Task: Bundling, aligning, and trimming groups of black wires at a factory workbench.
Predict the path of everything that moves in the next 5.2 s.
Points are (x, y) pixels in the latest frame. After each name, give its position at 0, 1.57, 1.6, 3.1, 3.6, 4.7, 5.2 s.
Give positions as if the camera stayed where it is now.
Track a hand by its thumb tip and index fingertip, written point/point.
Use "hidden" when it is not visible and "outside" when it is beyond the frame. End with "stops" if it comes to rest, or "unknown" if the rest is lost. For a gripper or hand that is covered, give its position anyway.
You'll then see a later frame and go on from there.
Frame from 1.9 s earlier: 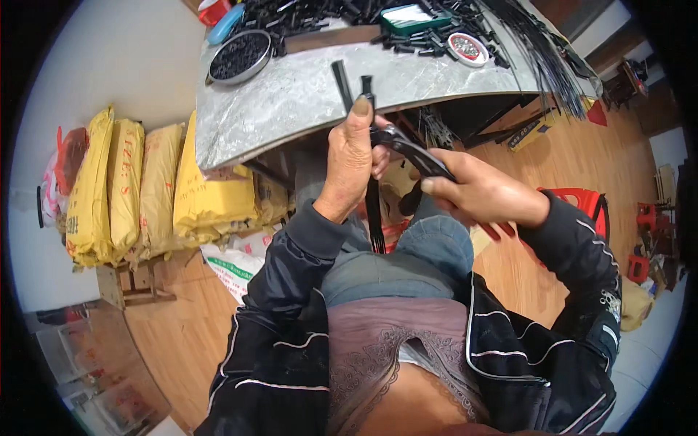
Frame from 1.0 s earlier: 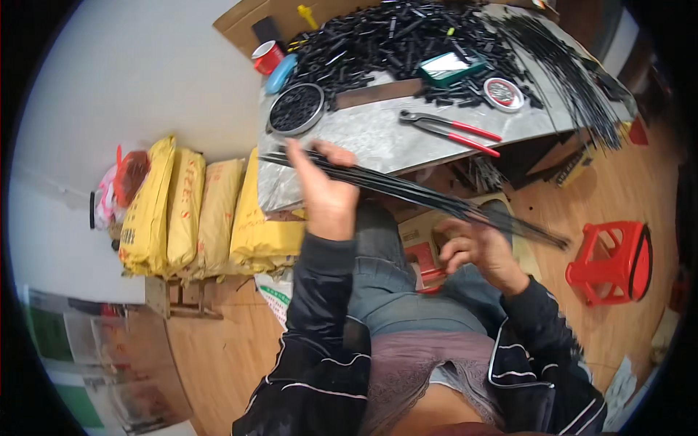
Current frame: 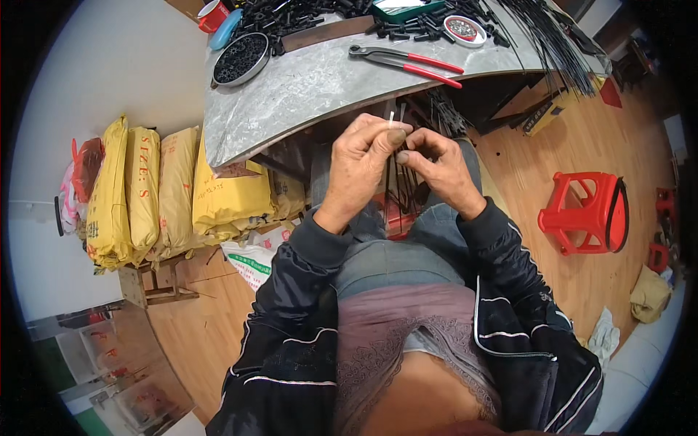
bundle of black wires: (401, 174) (359, 163) (359, 163) (381, 158) (384, 161) (388, 169) (386, 168)
left hand: (402, 133)/(402, 130) (258, 69)/(255, 71) (245, 67)/(239, 69) (346, 101)/(364, 94) (356, 102)/(369, 96) (376, 117)/(373, 98) (366, 115)/(362, 97)
right hand: (400, 158)/(406, 153) (360, 140)/(357, 136) (358, 140)/(355, 137) (367, 140)/(367, 145) (371, 137)/(375, 148) (372, 138)/(376, 145) (377, 133)/(381, 139)

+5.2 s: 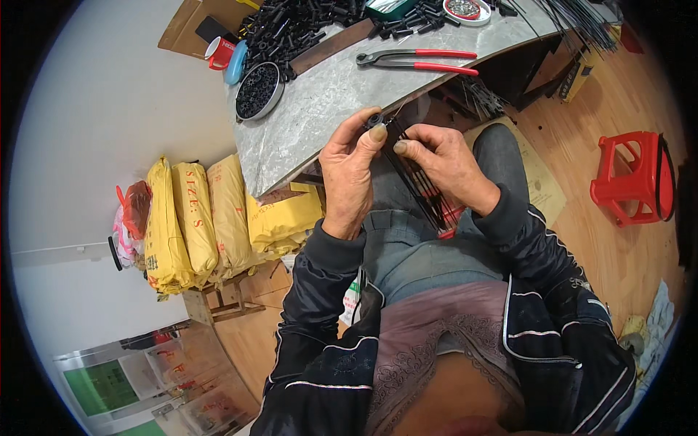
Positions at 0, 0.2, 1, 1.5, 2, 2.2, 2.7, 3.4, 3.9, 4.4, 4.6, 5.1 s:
red-handled pincers: (416, 60) (416, 60) (416, 60) (416, 60) (416, 60) (416, 60) (416, 60) (416, 60) (411, 54) (433, 123) (430, 116) (446, 172)
bundle of black wires: (414, 178) (414, 178) (406, 177) (404, 189) (399, 190) (400, 193) (395, 194) (393, 197) (381, 197) (383, 197) (383, 198) (391, 201)
small black plastic cap: (375, 120) (379, 126) (375, 116) (362, 134) (354, 145) (354, 148) (348, 154) hidden hidden hidden hidden hidden
left hand: (382, 130)/(376, 110) (384, 134)/(381, 113) (364, 120)/(381, 113) (372, 138)/(367, 129) (374, 155)/(369, 142) (379, 156)/(373, 146) (360, 154)/(371, 154) (312, 148)/(361, 153) (315, 147)/(368, 150) (320, 139)/(372, 138) (323, 138)/(370, 135) (338, 132)/(389, 144)
right hand: (400, 144)/(406, 147) (398, 145)/(404, 154) (384, 146)/(404, 157) (389, 157)/(400, 162) (391, 159)/(393, 164) (390, 165)/(395, 171) (392, 166)/(396, 172) (375, 147)/(379, 140) (409, 59)/(420, 50) (458, 125)/(446, 106) (468, 116)/(445, 101) (462, 206)/(451, 189)

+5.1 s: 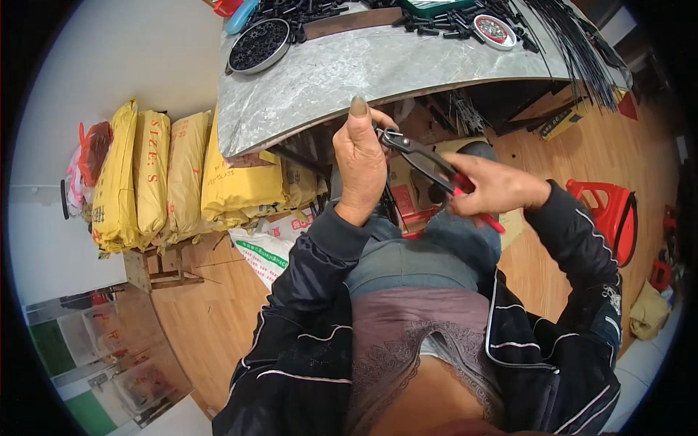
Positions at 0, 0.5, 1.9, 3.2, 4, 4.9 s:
red-handled pincers: (442, 172) (445, 168) (437, 181) hidden (488, 24) (492, 6)
bundle of black wires: (386, 187) (384, 198) (379, 196) (384, 170) (389, 176) (393, 177)
left hand: (353, 103)/(394, 131) (351, 104)/(396, 131) (359, 106)/(401, 149) (344, 105)/(389, 134) (356, 109)/(398, 141) (365, 113)/(404, 140)
right hand: (452, 208)/(442, 190) (460, 195)/(459, 180) (448, 196)/(433, 202) unknown

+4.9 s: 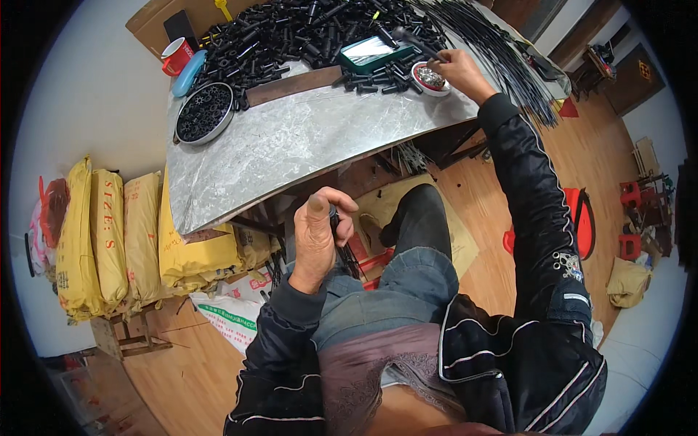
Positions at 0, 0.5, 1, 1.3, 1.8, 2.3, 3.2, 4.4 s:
red-handled pincers: (430, 52) (400, 156) (354, 182) (346, 182) (357, 193) (356, 191) (339, 206) (384, 239)
bundle of black wires: (345, 249) (352, 243) (353, 258) (343, 264) (334, 262) (334, 261) (326, 264) (327, 264)
small black plastic cap: hidden (334, 202) (339, 221) (324, 220) (317, 216) (318, 214) hidden hidden
left hand: (312, 192)/(350, 209) (337, 208)/(358, 179) (345, 226)/(339, 188) (320, 223)/(335, 191) (305, 218)/(327, 187) (309, 216)/(328, 187) (289, 209)/(326, 199) (289, 194)/(331, 217)
right hand: (430, 65)/(433, 67) (379, 171)/(379, 186) (348, 185)/(351, 180) (338, 193)/(338, 191) (335, 210)/(332, 216) (334, 208)/(330, 214) (328, 223)/(318, 214) (380, 260)/(379, 252)

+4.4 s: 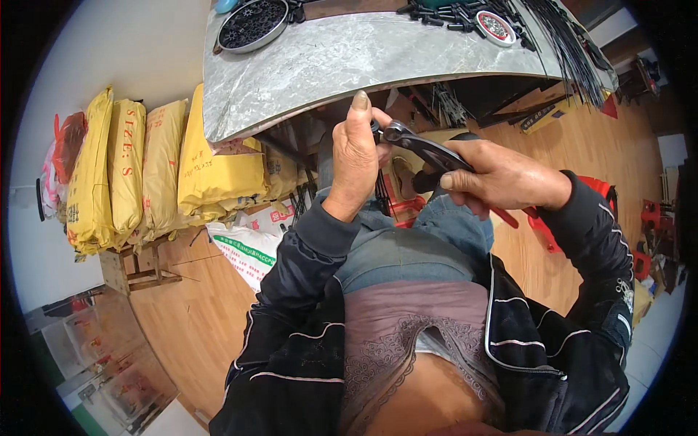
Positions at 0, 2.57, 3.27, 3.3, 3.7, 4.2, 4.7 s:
red-handled pincers: (447, 161) (425, 35) stops
bundle of black wires: (381, 180) (297, 267) hidden hidden hidden hidden hidden
bundle of black wires: hidden hidden (558, 11) (557, 10) outside outside hidden
left hand: (352, 96)/(391, 132) (273, 218)/(274, 225) (340, 164)/(339, 158) (343, 167)/(341, 162) (364, 152)/(363, 146) outside unknown
right hand: (442, 182)/(437, 176) (546, 26)/(553, 30) (565, 9)/(570, 14) (562, 12)/(568, 17) outside outside outside

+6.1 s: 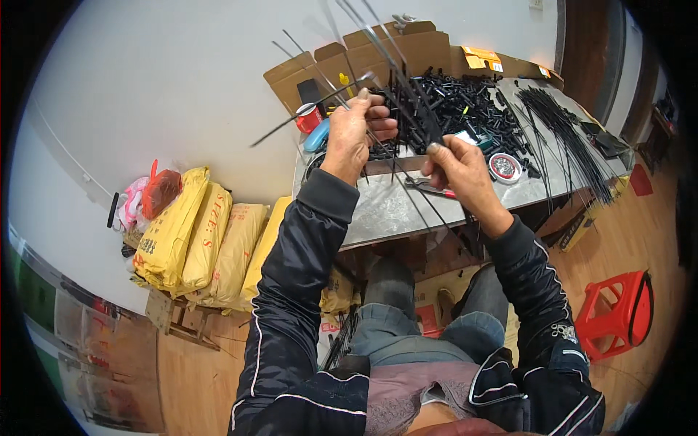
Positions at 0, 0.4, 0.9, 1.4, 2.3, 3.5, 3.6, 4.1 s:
bundle of black wires: (428, 125) (458, 127) (405, 143) (412, 142) (396, 143) (366, 182) (360, 190) (406, 198)
left hand: (361, 90)/(378, 101) (369, 85)/(382, 102) (383, 90)/(395, 92) (399, 102)/(409, 97) (392, 116)/(398, 108) (377, 194)/(399, 189) (377, 204)/(395, 199) (419, 213)/(427, 210)
right hand: (433, 145)/(434, 157) (448, 130)/(451, 140) (428, 181)/(429, 183) (432, 178)/(430, 185) (548, 116)/(548, 120) (389, 200)/(379, 188) (391, 174)/(381, 165) (394, 140)/(380, 140)

